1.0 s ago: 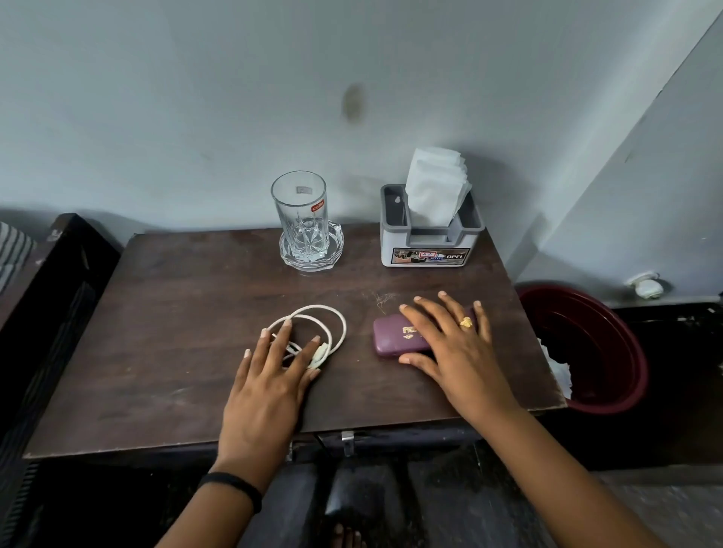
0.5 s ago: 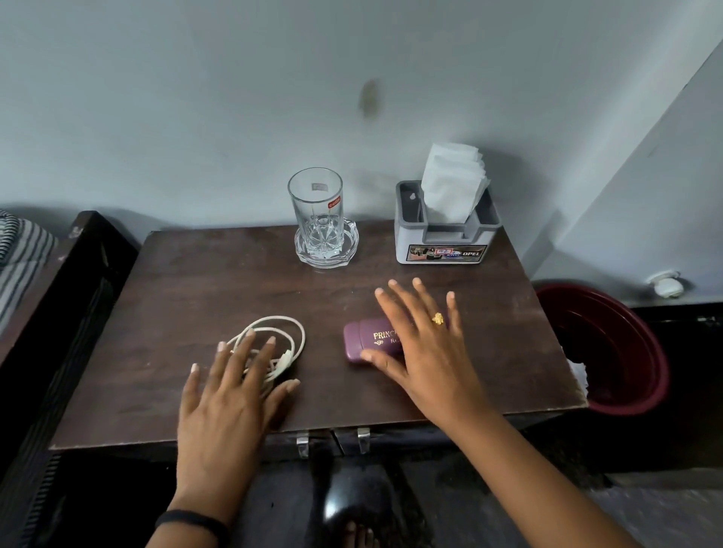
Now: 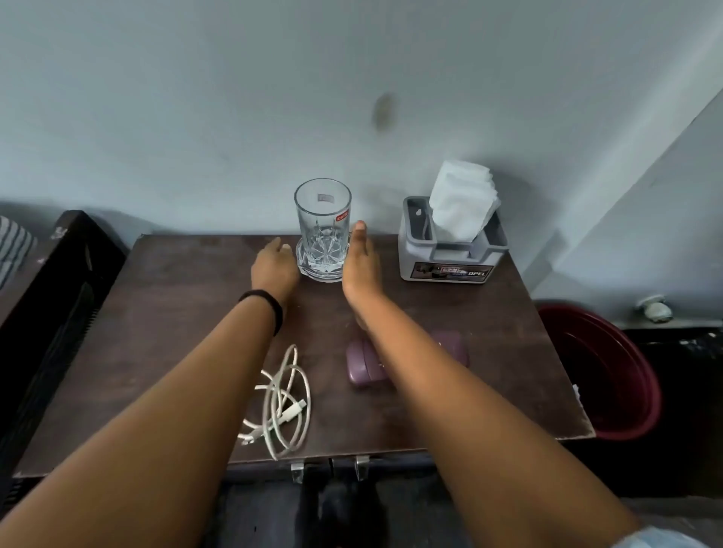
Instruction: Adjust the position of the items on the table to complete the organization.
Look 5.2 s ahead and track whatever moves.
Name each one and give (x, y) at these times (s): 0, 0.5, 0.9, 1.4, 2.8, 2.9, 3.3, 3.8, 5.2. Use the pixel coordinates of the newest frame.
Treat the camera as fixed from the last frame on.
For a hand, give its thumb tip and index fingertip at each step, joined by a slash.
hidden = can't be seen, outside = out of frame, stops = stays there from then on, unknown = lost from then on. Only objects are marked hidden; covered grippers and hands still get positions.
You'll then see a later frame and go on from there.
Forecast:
white charging cable: (279, 404) (279, 404) (279, 404) (279, 404) (279, 404) (279, 404) (289, 380) (288, 379) (257, 363)
clear drinking glass with glass coaster: (324, 232) (288, 233) (269, 232) stops
grey holder with tissues: (452, 237) (452, 237) (452, 237) (449, 236) (424, 239) stops
left hand: (287, 250)/(284, 245) (276, 256)/(283, 253) (246, 240)/(223, 236) (396, 226)/(401, 237) (284, 389)/(265, 345) (218, 374)/(166, 349) (247, 380)/(229, 357) (244, 379)/(228, 351) (229, 367)/(219, 343)
right hand: (355, 225)/(353, 231) (317, 228)/(316, 237) (383, 251)/(376, 253) (501, 229)/(492, 228) (339, 394)/(349, 345) (288, 400)/(325, 350) (254, 392)/(295, 349) (343, 387)/(364, 344) (303, 372)/(301, 330)

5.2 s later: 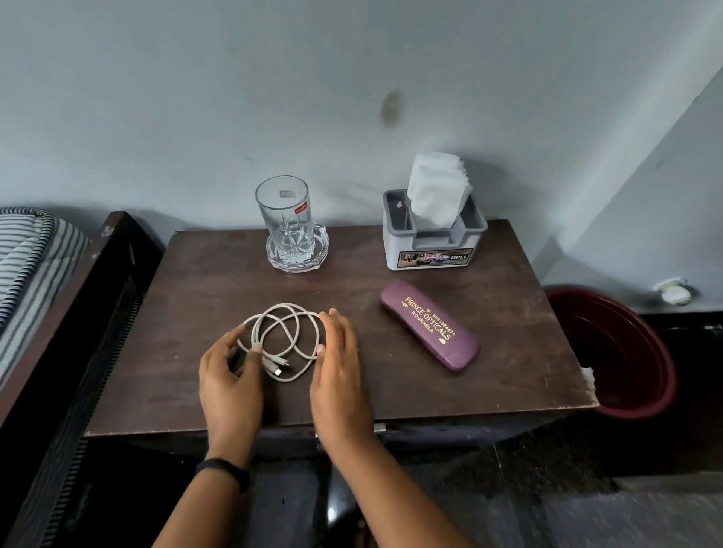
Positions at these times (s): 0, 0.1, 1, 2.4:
purple glasses case: (429, 324) (429, 324) (456, 332) (439, 329)
left hand: (258, 344)/(249, 324) (249, 350)/(237, 329) (436, 347)/(426, 306) (432, 348)/(422, 306)
right hand: (323, 348)/(321, 310) (335, 332)/(335, 299) (456, 349)/(443, 302) (466, 355)/(463, 308)

